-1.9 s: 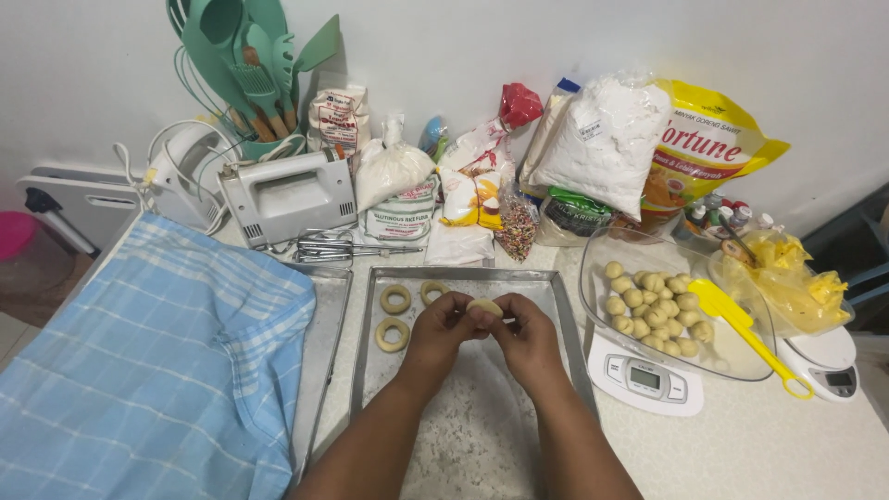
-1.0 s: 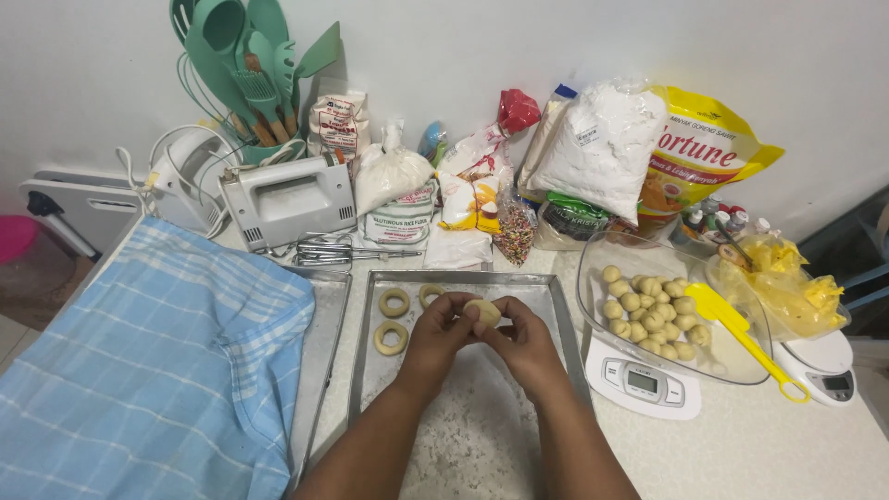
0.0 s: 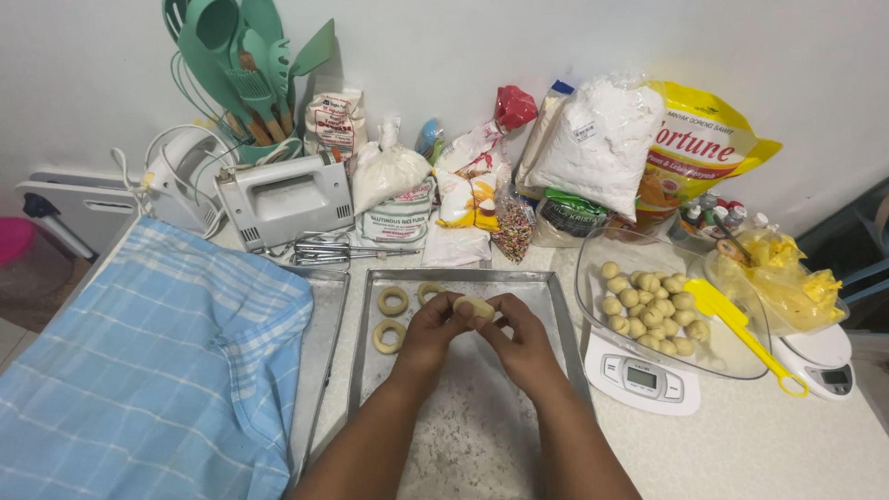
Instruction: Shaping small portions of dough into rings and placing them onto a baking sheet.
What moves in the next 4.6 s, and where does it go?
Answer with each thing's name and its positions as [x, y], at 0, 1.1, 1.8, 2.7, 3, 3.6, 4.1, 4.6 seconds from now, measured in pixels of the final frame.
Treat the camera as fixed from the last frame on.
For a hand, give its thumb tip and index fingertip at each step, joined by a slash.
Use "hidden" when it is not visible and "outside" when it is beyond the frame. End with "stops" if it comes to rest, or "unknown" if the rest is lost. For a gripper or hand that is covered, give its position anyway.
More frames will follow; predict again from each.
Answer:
left hand: [471, 301]/[474, 308] [481, 307]/[477, 316] [480, 311]/[481, 313] [457, 297]/[467, 319] [457, 295]/[460, 312] [449, 295]/[453, 305] [463, 299]/[464, 308] [459, 298]/[463, 305]
right hand: [476, 315]/[477, 314] [482, 316]/[489, 294] [487, 320]/[493, 283] [472, 313]/[476, 301] [476, 315]/[476, 312] [466, 333]/[470, 319] [473, 323]/[478, 307] [465, 326]/[470, 314]

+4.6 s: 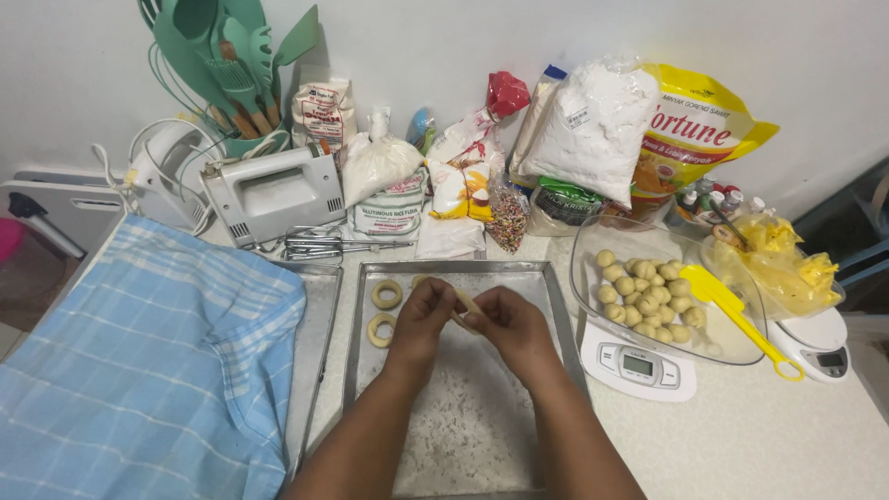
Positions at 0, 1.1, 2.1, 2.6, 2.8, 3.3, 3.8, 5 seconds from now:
pale dough ring: [467, 308] [468, 307] [481, 313] [460, 296] [435, 296] [399, 384] [391, 372] [381, 373]
left hand: [453, 289]/[457, 296] [453, 292]/[457, 285] [480, 308]/[473, 282] [457, 282]/[452, 267] [440, 287]/[440, 271] [403, 370]/[408, 361] [380, 358]/[393, 342] [417, 363]/[436, 335]
right hand: [459, 316]/[465, 304] [500, 292]/[495, 282] [486, 293]/[480, 286] [491, 290]/[477, 287] [465, 326]/[462, 325] [470, 336]/[464, 327] stops

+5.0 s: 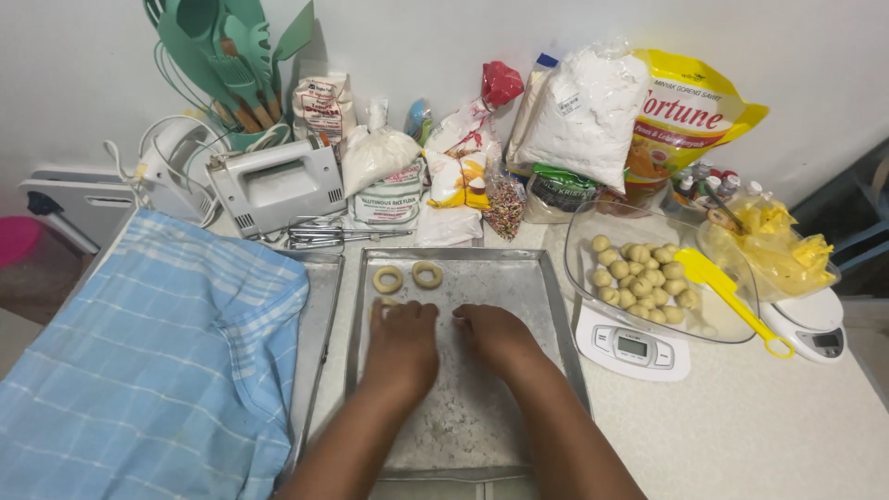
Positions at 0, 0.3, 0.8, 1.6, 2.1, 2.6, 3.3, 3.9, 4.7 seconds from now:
small pale dough piece: hidden hidden hidden [474, 268] [474, 286] [453, 290] stops
left hand: [416, 344]/[434, 318] [435, 339]/[447, 317] [446, 337]/[456, 321] [438, 281]/[452, 268] [478, 287]/[472, 276] [452, 292]/[457, 284] [449, 290]/[451, 282] [453, 286]/[454, 276] [455, 285]/[454, 279]
right hand: [467, 320]/[463, 313] [470, 305]/[468, 296] [638, 277]/[641, 256] [467, 278]/[474, 255] [485, 284]/[476, 265] [468, 291]/[459, 281] [461, 294]/[457, 278] [462, 298]/[452, 275] [463, 307]/[449, 275]

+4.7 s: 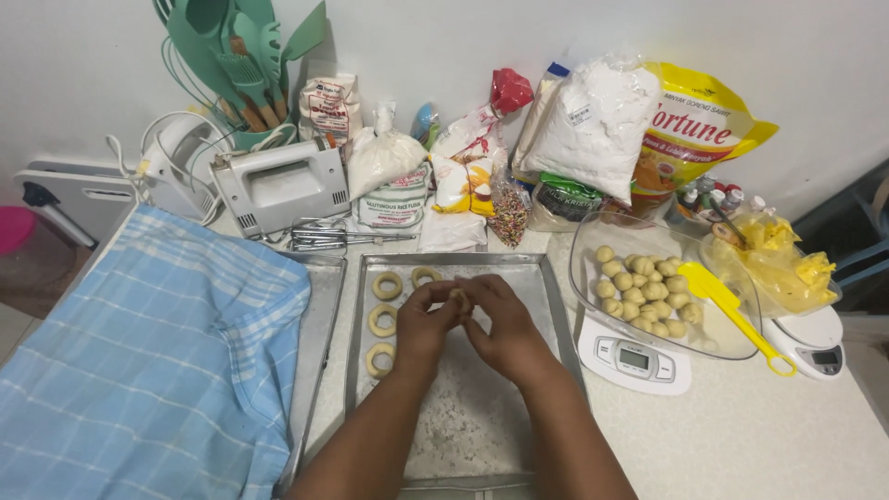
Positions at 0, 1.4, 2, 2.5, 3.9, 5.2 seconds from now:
right hand: [468, 316]/[455, 283] [483, 297]/[472, 287] [480, 297]/[468, 300] [480, 295]/[476, 293] stops

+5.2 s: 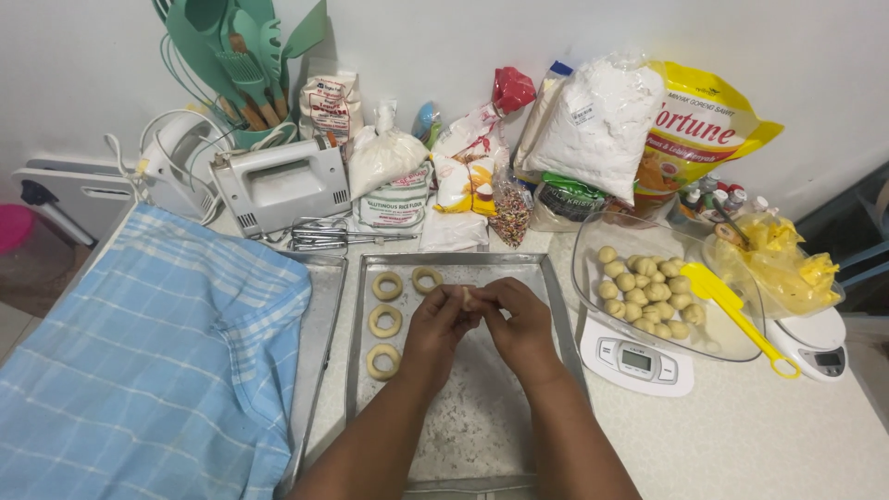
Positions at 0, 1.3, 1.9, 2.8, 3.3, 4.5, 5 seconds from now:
left hand: [458, 286]/[472, 294] [469, 288]/[477, 276] [485, 302]/[484, 284] [466, 293]/[470, 277] [484, 309]/[467, 284] [468, 292]/[472, 290] [462, 292]/[472, 302]

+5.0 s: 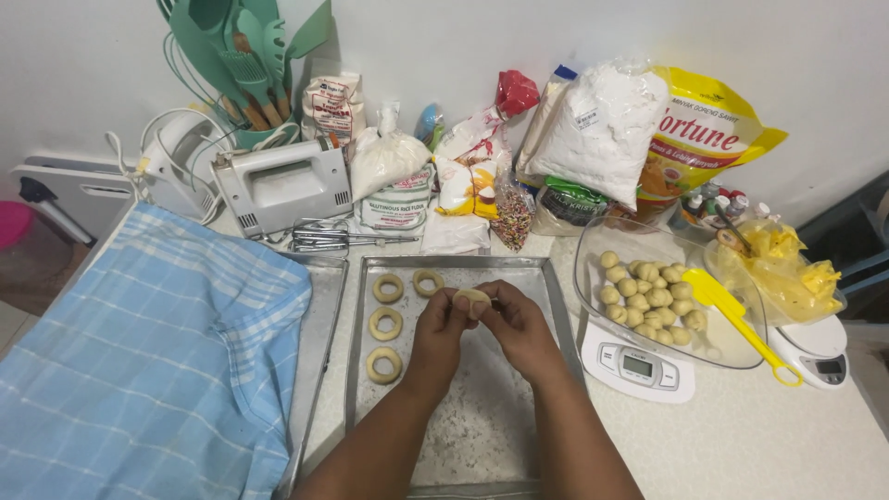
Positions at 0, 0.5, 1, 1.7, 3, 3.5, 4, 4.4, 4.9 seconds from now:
small pale dough piece: [472, 300] [477, 303] [465, 300] [470, 303] [486, 303] [490, 303] [485, 317] stops
left hand: [464, 295]/[474, 305] [474, 295]/[467, 280] [461, 294]/[465, 306] [457, 288]/[477, 295] [468, 301]/[479, 316] [482, 304]/[483, 317] [479, 309]/[481, 296] [469, 304]/[469, 299] [469, 301]/[468, 285]
right hand: [473, 300]/[465, 302] [475, 308]/[477, 306] [473, 307]/[474, 296] [475, 310]/[470, 307] [484, 306]/[488, 278] [485, 296]/[484, 287] [489, 293]/[484, 294] stops

